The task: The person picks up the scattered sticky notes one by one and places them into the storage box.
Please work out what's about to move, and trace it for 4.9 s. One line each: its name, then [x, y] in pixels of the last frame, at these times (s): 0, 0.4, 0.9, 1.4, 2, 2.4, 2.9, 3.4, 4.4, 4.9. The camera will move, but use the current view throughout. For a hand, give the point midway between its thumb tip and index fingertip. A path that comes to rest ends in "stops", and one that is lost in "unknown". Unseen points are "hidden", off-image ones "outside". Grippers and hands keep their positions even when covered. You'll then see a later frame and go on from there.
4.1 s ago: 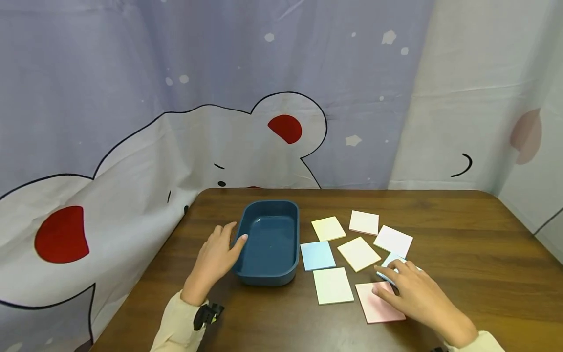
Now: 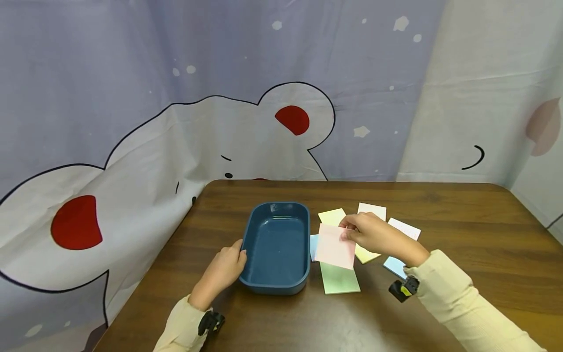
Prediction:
pink sticky note pad: [335, 246] [306, 243] [282, 250] [273, 264] [272, 271] stops
right hand: [340, 233] [311, 231] [286, 239] [277, 252] [274, 262] [278, 263] [279, 262] [279, 261] [276, 260] [285, 263]

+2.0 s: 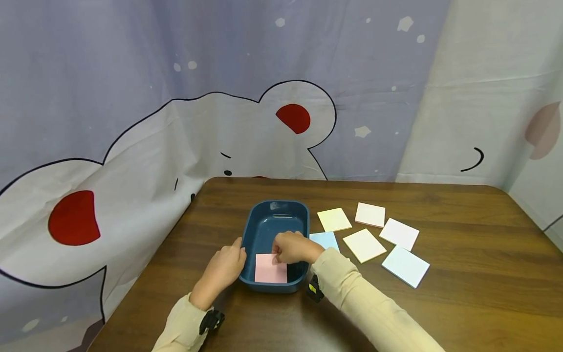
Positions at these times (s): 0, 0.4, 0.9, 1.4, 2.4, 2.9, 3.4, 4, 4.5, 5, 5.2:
right hand: [273, 261] [276, 261] [278, 261] [278, 259] [275, 258] [284, 261] [336, 248] [385, 245] [406, 256] [413, 262] [413, 263]

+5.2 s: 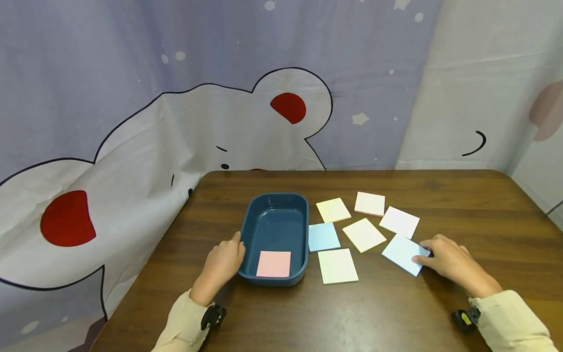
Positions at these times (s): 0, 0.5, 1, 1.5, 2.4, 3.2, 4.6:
light blue sticky note pad: [406, 254] [406, 254] [406, 254] [407, 254] [406, 254] [407, 257] [383, 243]
right hand: [414, 251] [413, 251] [414, 253] [415, 252] [415, 248] [419, 248] [391, 232]

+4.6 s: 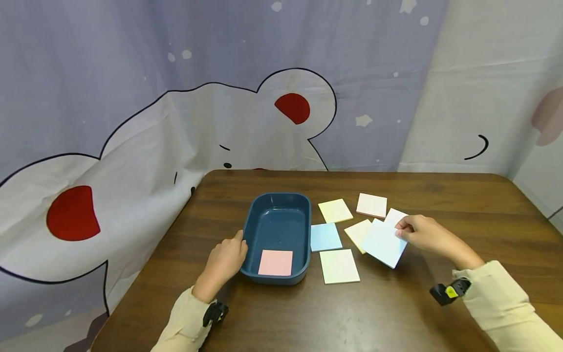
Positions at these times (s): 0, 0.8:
light blue sticky note pad: [385, 243] [354, 232]
right hand: [394, 233] [364, 221]

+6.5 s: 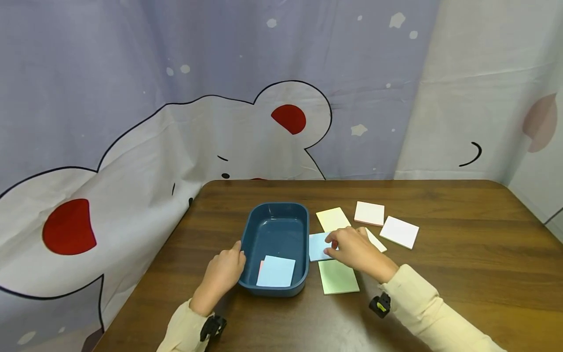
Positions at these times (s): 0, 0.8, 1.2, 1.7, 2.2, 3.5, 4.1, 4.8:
light green sticky note pad: [338, 276] [338, 276] [338, 276] [339, 277] [339, 277] [335, 263] [322, 251] [287, 249]
right hand: [324, 246] [342, 264] [342, 265] [343, 270] [344, 266] [341, 246] [327, 235] [296, 233]

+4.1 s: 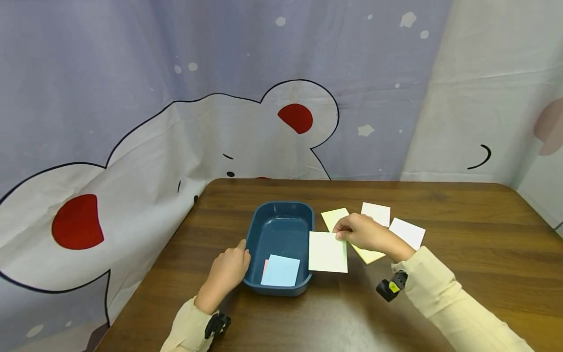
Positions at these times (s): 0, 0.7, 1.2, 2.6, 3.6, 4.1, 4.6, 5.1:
light green sticky note pad: [328, 251] [293, 249] [279, 260] [277, 269] stops
right hand: [333, 235] [301, 232] [287, 243] [286, 256] [286, 259] [284, 252] [290, 239] [313, 233]

